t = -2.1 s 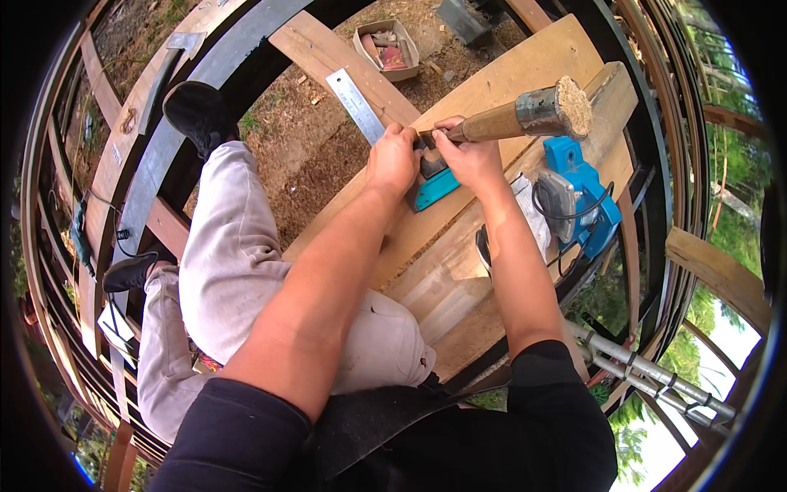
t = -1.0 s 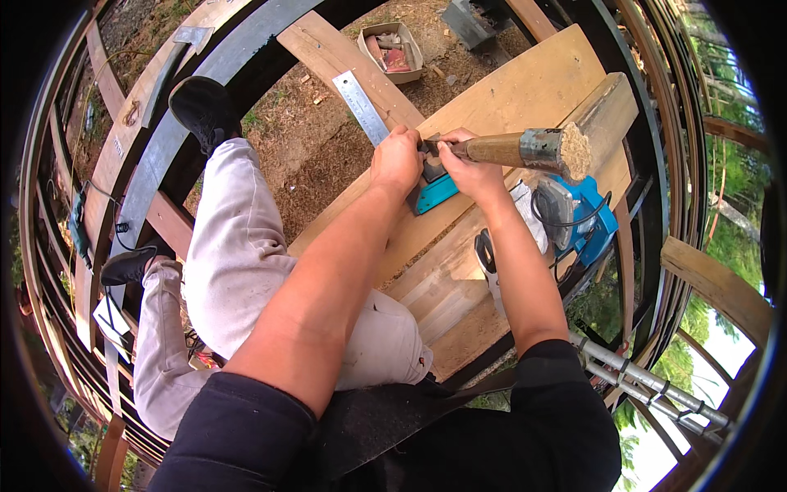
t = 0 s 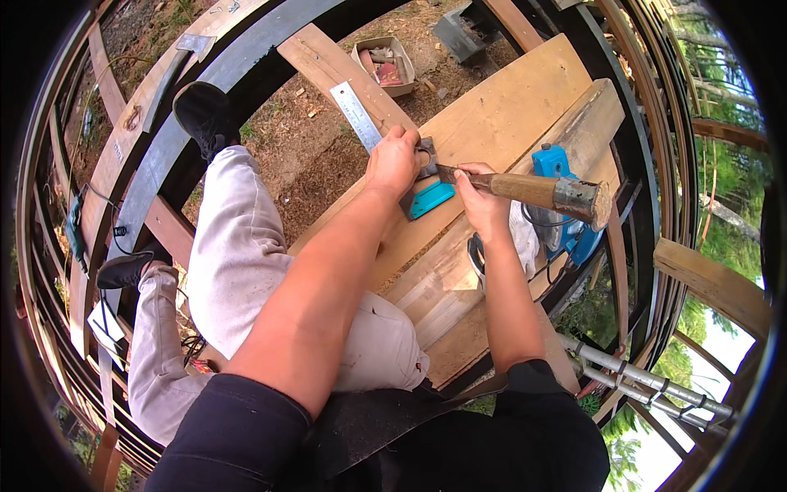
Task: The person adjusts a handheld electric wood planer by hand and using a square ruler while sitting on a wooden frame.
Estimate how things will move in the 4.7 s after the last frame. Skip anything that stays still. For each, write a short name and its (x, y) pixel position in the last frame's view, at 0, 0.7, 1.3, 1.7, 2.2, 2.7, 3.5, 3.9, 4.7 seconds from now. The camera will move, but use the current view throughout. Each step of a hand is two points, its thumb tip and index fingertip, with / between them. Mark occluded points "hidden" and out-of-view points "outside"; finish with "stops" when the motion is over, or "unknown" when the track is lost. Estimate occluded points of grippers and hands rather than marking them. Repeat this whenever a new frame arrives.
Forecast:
wooden-handled chisel: (523, 188) (496, 178) (494, 171) (516, 113) (492, 131) (422, 205) stops
dark C-shaped shim: (425, 156) (422, 154) (422, 153) (423, 155) (429, 148) (401, 103) (224, 300) (246, 294) (253, 292)
left hand: (414, 151)/(413, 141) (412, 176)/(414, 165) (413, 175)/(414, 162) (409, 176)/(417, 161) (409, 176)/(416, 154) (366, 145)/(374, 84) (213, 314)/(214, 301) (243, 307)/(238, 297) (254, 308)/(248, 297)
right hand: (459, 171)/(460, 169) (438, 169)/(440, 168) (438, 167)/(441, 169) (482, 138)/(485, 149) (471, 151)/(485, 158) (452, 118)/(445, 109) (237, 287)/(231, 282) (254, 284)/(251, 280) (260, 281)/(256, 277)

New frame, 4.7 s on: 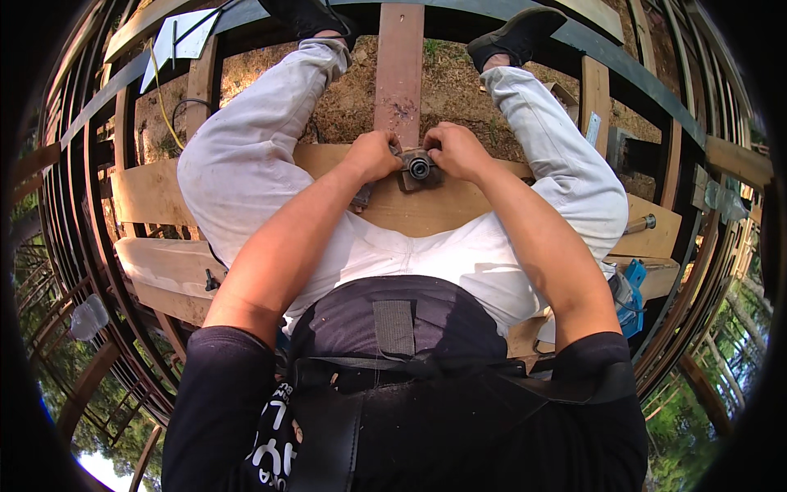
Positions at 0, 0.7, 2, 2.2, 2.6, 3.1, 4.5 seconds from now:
dark C-shaped shim: (413, 153) (416, 154) (416, 156) (416, 155) (417, 156) (417, 155) (411, 137)
left hand: (399, 164)/(395, 151) (395, 165)/(392, 158) (397, 166)/(392, 161) (397, 166)/(391, 160) (398, 169)/(391, 162) (398, 169)/(389, 157) (411, 134)/(413, 122)
right hand: (434, 152)/(431, 146) (438, 154)/(434, 146) (441, 168)/(427, 145) (441, 167)/(427, 146) (436, 160)/(440, 152) (435, 158)/(441, 151) (428, 135)/(432, 134)

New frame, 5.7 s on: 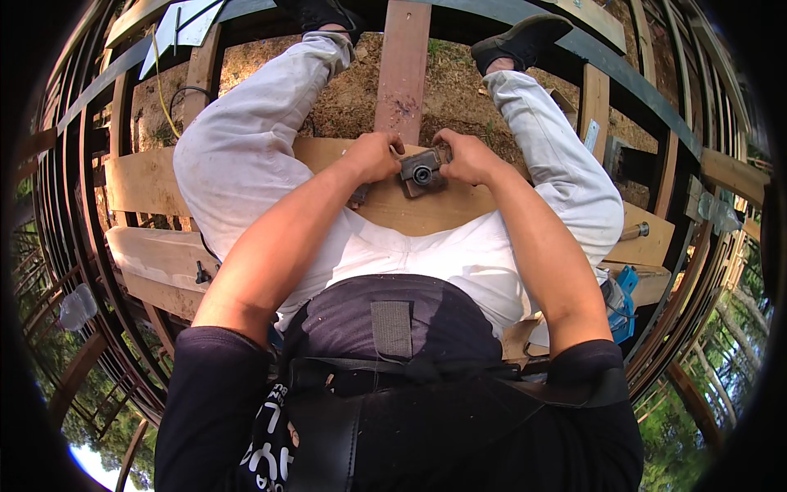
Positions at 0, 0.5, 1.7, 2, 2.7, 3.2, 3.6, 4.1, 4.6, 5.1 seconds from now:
dark C-shaped shim: (421, 155) (418, 155) hidden hidden hidden hidden (414, 139) (399, 160) (399, 213) (421, 221)
square metal planer shoe with cylindrical post: (422, 173) (420, 171) (404, 179) (404, 179) (422, 179) (394, 148) (409, 179) (397, 193) (387, 241) (397, 301)
left hand: (397, 167)/(397, 151) (399, 170)/(400, 155) (183, 289)/(186, 281) (220, 313)/(215, 303) (208, 309)/(210, 301) (156, 238)/(146, 208) (374, 147)/(378, 129) (365, 170)/(372, 136) (376, 200)/(400, 162) (295, 166)/(358, 168)
right hand: (443, 172)/(439, 145) (443, 187)/(433, 139) (463, 127)/(447, 98) (460, 186)/(441, 125) (448, 184)/(430, 135) (430, 170)/(434, 104) (444, 205)/(468, 101) (473, 254)/(429, 119) (442, 302)/(374, 142) (490, 302)/(390, 147)

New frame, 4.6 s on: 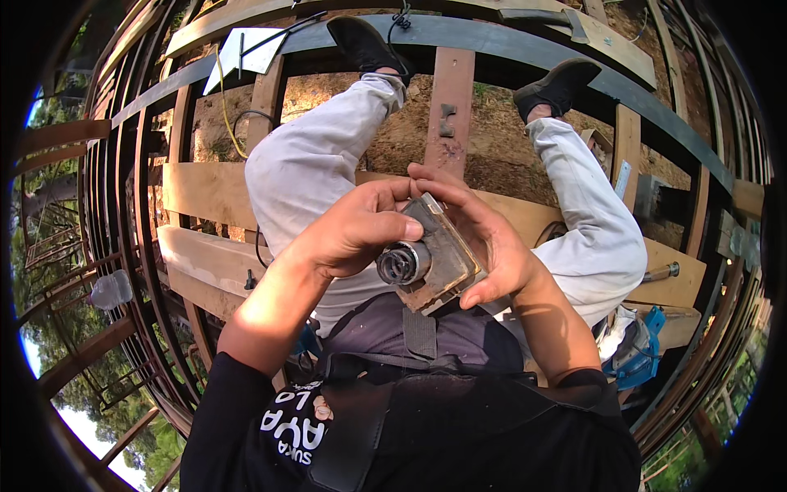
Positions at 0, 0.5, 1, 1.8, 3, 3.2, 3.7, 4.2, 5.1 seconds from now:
dark C-shaped shim: (440, 240) (457, 247) (504, 222) (469, 221) hidden hidden hidden hidden hidden
square metal planer shoe with cylindrical post: (428, 256) (431, 292) (404, 325) (375, 336) (538, 196) (530, 191) (516, 193) (507, 181) hidden
blue electric planer body: (304, 341) (304, 341) (313, 298) (283, 305) (348, 217) (343, 221) (343, 220) (349, 215) (459, 180)
left hand: (423, 227)/(444, 199) (363, 194)/(410, 201) (271, 319)/(270, 317) (260, 312)/(254, 300) (313, 208)/(291, 160) (303, 211)/(278, 167) (288, 228)/(271, 186) (291, 241)/(263, 201) (469, 268)/(419, 200)
right hand: (468, 315)/(424, 181) (506, 314)/(436, 186) (545, 298)/(465, 175) (513, 293)/(446, 191) (536, 242)/(503, 125) (524, 234)/(501, 125) (500, 234)/(494, 126) (496, 202)/(474, 138) (483, 114)/(450, 118)

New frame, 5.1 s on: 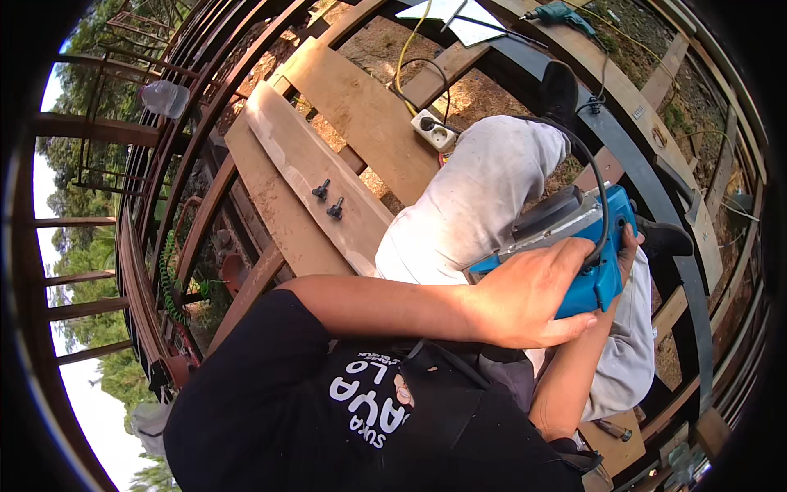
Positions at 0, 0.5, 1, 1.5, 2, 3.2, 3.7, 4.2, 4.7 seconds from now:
square metal planer shoe with cylindrical post: hidden hidden hidden (624, 146) (592, 145) (422, 120) (486, 137) (531, 152) (535, 156)
blue electric planer body: (572, 252) (573, 279) (571, 283) (579, 239) (522, 193) (388, 227) (437, 201) (473, 204) (475, 205)
left hand: (580, 317)/(583, 249) (518, 309)/(515, 288) (472, 222)/(452, 212) (612, 212)/(611, 170) (528, 145)/(545, 116) (425, 104)/(451, 113) (449, 104)/(511, 110) (500, 171)/(499, 94) (495, 177)/(502, 100)
right hand: (627, 223)/(603, 208) (630, 270)/(612, 244) (646, 268)/(635, 235) (635, 214)/(629, 176) (594, 198)/(592, 159) (468, 203)/(455, 149) (518, 167)/(489, 73) (540, 181)/(532, 92) (534, 183)/(536, 99)

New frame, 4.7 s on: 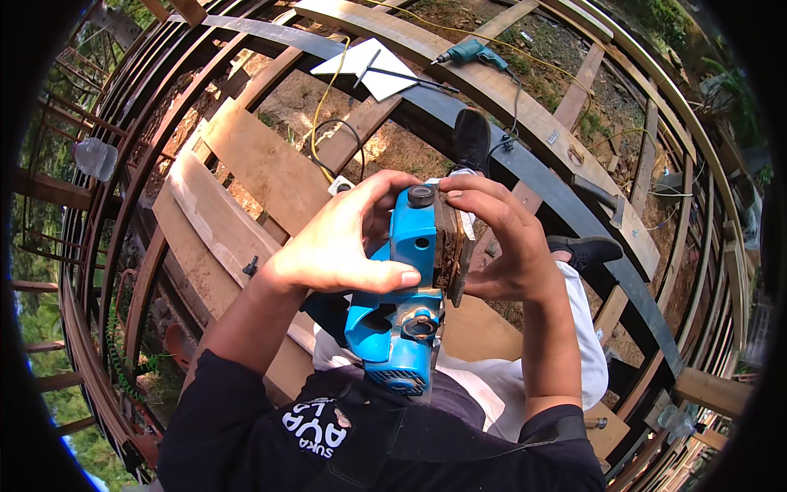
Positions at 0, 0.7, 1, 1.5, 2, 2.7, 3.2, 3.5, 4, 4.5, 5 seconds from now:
dark C-shaped shim: hidden (425, 211) (411, 219) (428, 211) (398, 210) (447, 166) (454, 149) (451, 157) (464, 166) (482, 204) (482, 200)
square metal planer shoe with cylindrical post: (453, 246) (472, 239) (447, 241) (450, 241) (517, 222) (495, 224) (494, 233) (498, 227) (492, 231) (480, 234) (484, 228)
blue electric planer body: (401, 295) (378, 289) (377, 290) (375, 288) (387, 295) (400, 288) stops
left hand: (416, 283)/(419, 186) (389, 269)/(397, 180) (390, 260)/(407, 172) (402, 211)/(422, 178) (388, 193)/(394, 189) (420, 175)/(427, 149) (454, 173)/(465, 110) (451, 176)/(455, 106) (476, 188)/(495, 121) (470, 214)/(483, 180) (466, 203)/(480, 178)
right hand: (453, 262)/(452, 197) (460, 261)/(474, 185) (456, 259)/(454, 186) (438, 266)/(451, 189) (548, 265)/(489, 177) (540, 253)/(464, 191) (537, 269)/(464, 190) (537, 264)/(466, 184) (550, 255)/(476, 190) (526, 238)/(449, 190) (531, 240)/(451, 189)

